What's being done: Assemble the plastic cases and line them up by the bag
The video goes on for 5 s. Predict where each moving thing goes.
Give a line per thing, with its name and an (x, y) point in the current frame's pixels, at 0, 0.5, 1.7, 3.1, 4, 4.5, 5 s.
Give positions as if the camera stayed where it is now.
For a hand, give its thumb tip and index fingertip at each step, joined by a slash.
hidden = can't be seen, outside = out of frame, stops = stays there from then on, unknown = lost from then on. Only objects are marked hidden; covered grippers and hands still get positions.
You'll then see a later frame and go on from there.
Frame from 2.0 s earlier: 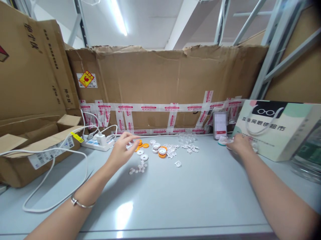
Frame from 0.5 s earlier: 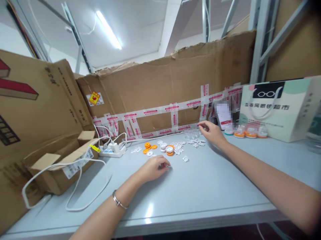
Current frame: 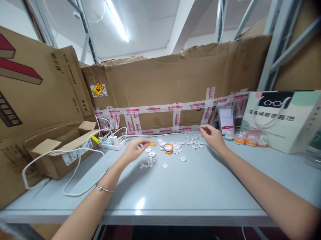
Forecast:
orange round case base: (153, 144) (153, 144) (153, 144) (153, 144) (162, 166) stops
white round case cover: (169, 147) (169, 147) (167, 148) (165, 157) stops
left hand: (147, 145)/(150, 144) (129, 158)/(128, 156) (155, 162)/(158, 165) (152, 155)/(153, 156) (149, 154)/(151, 156) (157, 162)/(158, 164) (159, 163)/(161, 167)
right hand: (200, 129)/(199, 129) (193, 132)/(191, 133) (170, 150)/(167, 151) (159, 147)/(160, 148) (170, 162)/(165, 168) (165, 163)/(163, 168) (165, 165)/(162, 169)

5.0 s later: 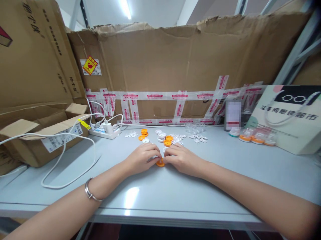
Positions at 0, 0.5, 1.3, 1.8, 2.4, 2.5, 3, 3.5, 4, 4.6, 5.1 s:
left hand: (159, 158)/(161, 161) (159, 162)/(163, 164) (157, 162)/(164, 163) (158, 164)/(165, 163) (158, 166)/(165, 164) (158, 166)/(165, 163) (158, 166)/(166, 164) (158, 168)/(167, 166) (147, 148)/(152, 148) (139, 157)/(140, 154) (143, 154)/(144, 155)
right hand: (166, 159)/(162, 163) (167, 160)/(165, 163) (168, 163)/(163, 163) (167, 163)/(162, 161) (167, 163)/(162, 163) (167, 163)/(162, 163) (167, 163)/(162, 163) (167, 165)/(162, 167) (167, 166)/(161, 165) (166, 168)/(158, 159) (166, 167)/(158, 158)

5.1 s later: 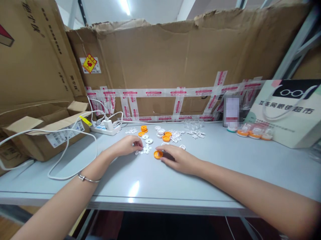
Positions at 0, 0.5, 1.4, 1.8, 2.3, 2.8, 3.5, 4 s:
left hand: (142, 148)/(142, 149) (147, 149)/(149, 149) (153, 158)/(158, 161) (139, 153)/(138, 150) (137, 151)/(137, 153) (159, 150)/(160, 152) (159, 147)/(159, 151) (157, 149)/(158, 154)
right hand: (163, 159)/(155, 151) (161, 158)/(155, 152) (161, 159)/(157, 154) (161, 159)/(158, 154) (161, 158)/(159, 150) (163, 150)/(159, 150) (161, 150)/(159, 149) (164, 152)/(161, 153)

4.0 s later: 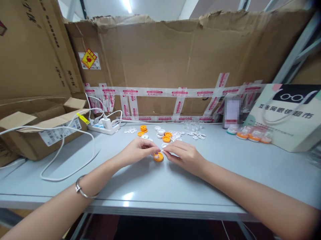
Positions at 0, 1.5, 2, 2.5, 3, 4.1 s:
left hand: (159, 150)/(159, 155) (155, 159)/(159, 160) (154, 153)/(155, 155) (155, 152)/(156, 155) (154, 152)/(155, 155) (161, 162)/(160, 155)
right hand: (167, 154)/(162, 155) (166, 153)/(162, 155) (170, 143)/(166, 142) (170, 141)/(169, 142) (169, 148)/(164, 147) (164, 150)/(167, 151)

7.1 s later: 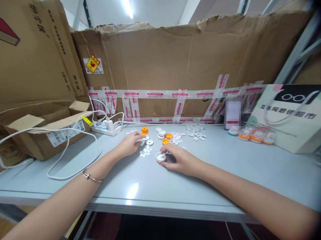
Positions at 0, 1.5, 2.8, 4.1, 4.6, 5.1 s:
white lattice lens basket: hidden (183, 150) (183, 150) (183, 150) (173, 141) (165, 150)
white lens holder stem: (143, 139) (146, 138) (147, 139) (154, 138) (154, 135) (161, 147)
left hand: (141, 142)/(147, 139) (145, 141)/(148, 142) (146, 142)/(149, 143) (152, 140)/(155, 139) (149, 139)/(158, 136) (160, 149)/(163, 151)
right hand: (164, 163)/(162, 157) (202, 139)/(203, 138) (203, 133)/(204, 133) (186, 149)/(187, 144) (173, 143)/(172, 145) (165, 146)/(164, 147)

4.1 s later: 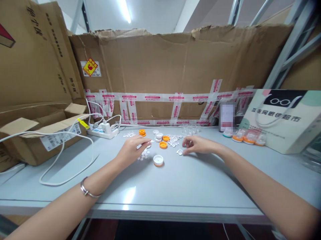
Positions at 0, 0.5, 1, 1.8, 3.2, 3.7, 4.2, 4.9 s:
white lattice lens basket: (180, 152) (171, 143) (162, 152) (161, 150) (159, 149) (161, 147) (158, 145) (158, 146)
white lens holder stem: (151, 141) (152, 138) (159, 150) (158, 148) (155, 151) (158, 149) (155, 147) (155, 148)
left hand: (150, 143)/(153, 142) (147, 142)/(155, 138) (157, 152)/(160, 153) (156, 152)/(160, 151) (158, 152)/(159, 152) (159, 151)/(158, 151) (156, 149)/(154, 149) (154, 149)/(154, 150)
right hand: (183, 152)/(183, 146) (170, 146)/(169, 148) (162, 149)/(161, 149) (163, 152)/(160, 145) (161, 150)/(161, 144) (162, 148)/(161, 146) (196, 143)/(199, 142) (194, 143)/(195, 144)

